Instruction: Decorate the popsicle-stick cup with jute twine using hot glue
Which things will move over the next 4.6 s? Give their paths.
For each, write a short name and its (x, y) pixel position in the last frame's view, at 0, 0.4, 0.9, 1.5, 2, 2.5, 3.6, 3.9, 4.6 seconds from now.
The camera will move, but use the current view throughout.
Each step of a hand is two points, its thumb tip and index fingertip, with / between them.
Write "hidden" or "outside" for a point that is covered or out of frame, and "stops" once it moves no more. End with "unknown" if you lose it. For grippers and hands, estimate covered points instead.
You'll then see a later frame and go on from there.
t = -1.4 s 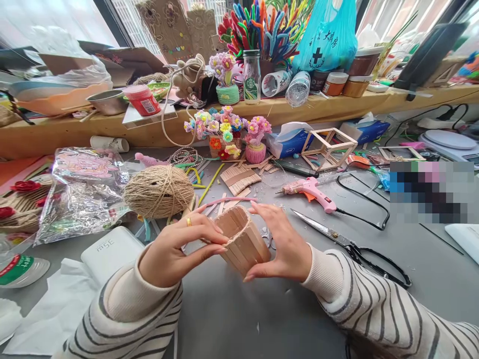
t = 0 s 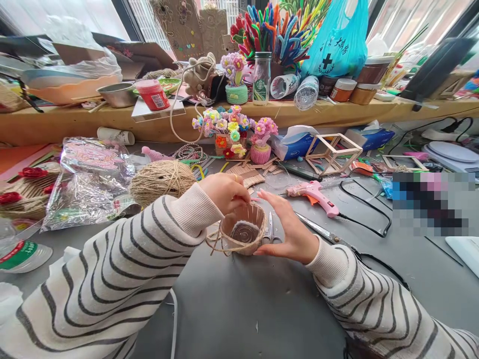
length of jute twine: (223, 243) (222, 246) (226, 241) (236, 224) (222, 228) (197, 194) (225, 217) (224, 230) (224, 248)
left hand: (242, 199)/(247, 204) (239, 199)/(243, 203) (241, 199)/(244, 202) (223, 240)/(238, 218) (212, 243)/(212, 248) (191, 177)/(194, 181) (244, 201)/(251, 201) (240, 205)/(248, 204) (238, 212)/(241, 213)
right hand: (254, 255)/(258, 193) (248, 252)/(247, 237) (257, 235)/(257, 238) (252, 213)/(250, 215) (258, 208)/(256, 211) (272, 201)/(271, 203) (280, 189)/(280, 193) (279, 174)/(280, 180) (307, 198)/(323, 198)

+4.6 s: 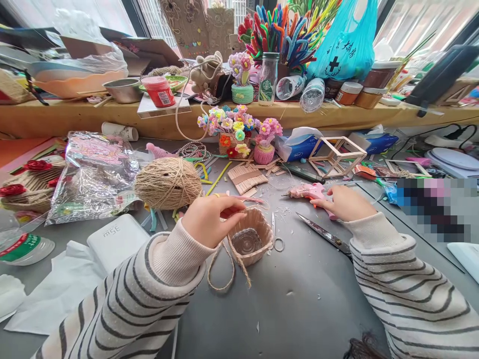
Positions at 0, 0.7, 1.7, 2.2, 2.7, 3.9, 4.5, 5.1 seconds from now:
pink hot glue gun: (313, 193) (323, 176) (293, 180) (293, 180) (293, 180) (296, 178) stops
left hand: (243, 212)/(245, 212) (239, 211)/(241, 215) (235, 211)/(238, 214) stops
right hand: (310, 199)/(326, 201) (322, 187)/(332, 181) (293, 192)/(303, 177) (292, 192)/(303, 179) (293, 191)/(303, 178) (301, 190)/(305, 177) (302, 188)/(306, 178) (305, 188)/(308, 177)

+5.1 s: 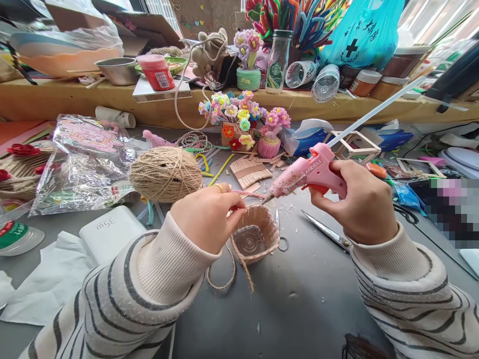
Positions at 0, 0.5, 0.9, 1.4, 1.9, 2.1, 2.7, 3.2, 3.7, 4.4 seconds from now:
pink hot glue gun: (309, 173) (311, 172) (312, 171) (314, 171) (315, 171) (315, 171) (317, 171) (317, 172) stops
right hand: (316, 185)/(320, 173) (318, 185)/(321, 173) (316, 184)/(325, 173) (319, 185)/(328, 172) (319, 184)/(328, 172) (319, 184)/(328, 173) (322, 185)/(329, 173) (325, 185)/(329, 174) (327, 186)/(329, 174) (329, 186)/(332, 175)

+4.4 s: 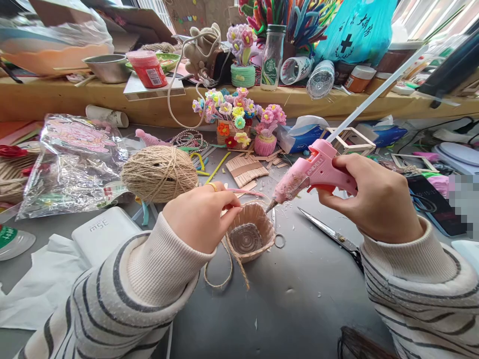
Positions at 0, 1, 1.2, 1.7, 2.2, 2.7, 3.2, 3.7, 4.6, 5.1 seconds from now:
pink hot glue gun: (314, 171) (316, 173) (316, 173) (317, 174) (319, 175) (319, 176) (321, 178) (321, 179) (324, 179) (331, 180)
right hand: (324, 183)/(326, 172) (326, 185)/(328, 174) (324, 186)/(329, 174) (325, 186)/(331, 175) (330, 185)/(330, 177) (330, 188)/(331, 176) (331, 189)/(335, 180) (330, 189)/(335, 178) (336, 190)/(333, 183) (338, 191)/(332, 182)

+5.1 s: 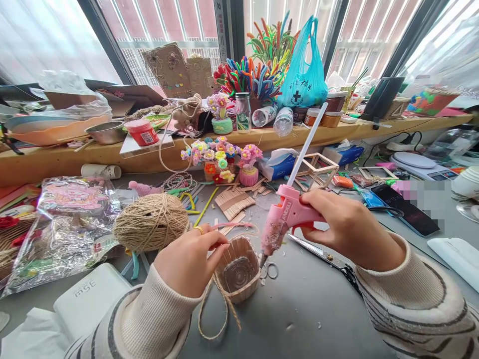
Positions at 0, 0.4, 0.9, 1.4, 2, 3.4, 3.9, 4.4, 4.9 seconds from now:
length of jute twine: (220, 289) (219, 290) (220, 290) (221, 291) (222, 289) (231, 240) (232, 240) (231, 239) (229, 237)
pink hot glue gun: (287, 214) (299, 194) (295, 190) (295, 208) (288, 217) stops
right hand: (307, 217)/(301, 210) (305, 203)/(308, 191) (295, 197)/(304, 198) (294, 213)/(301, 213) (256, 233)/(241, 229) (272, 232)/(267, 235) (277, 239)/(272, 240) (275, 243)/(269, 247) (271, 250)/(260, 250)

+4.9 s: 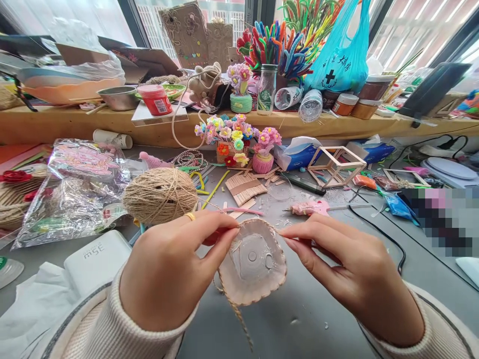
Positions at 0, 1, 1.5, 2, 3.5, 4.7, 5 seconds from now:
popsicle-stick cup: (252, 262) (244, 246) stops
length of jute twine: (245, 222) (234, 214) (227, 277) (227, 275) (239, 258) (237, 264) (238, 263)
left hand: (230, 226)/(235, 229) (222, 216)/(227, 218) (221, 216)/(226, 218) (221, 215)/(224, 218) (225, 215)/(224, 222) (224, 219)/(238, 204) (223, 220)/(238, 208)
right hand: (293, 243)/(281, 241) (295, 250)/(282, 251) (290, 251)/(278, 252) (285, 252)/(275, 250) (281, 241)/(267, 237) (275, 248)/(265, 246) (275, 249)/(265, 248)

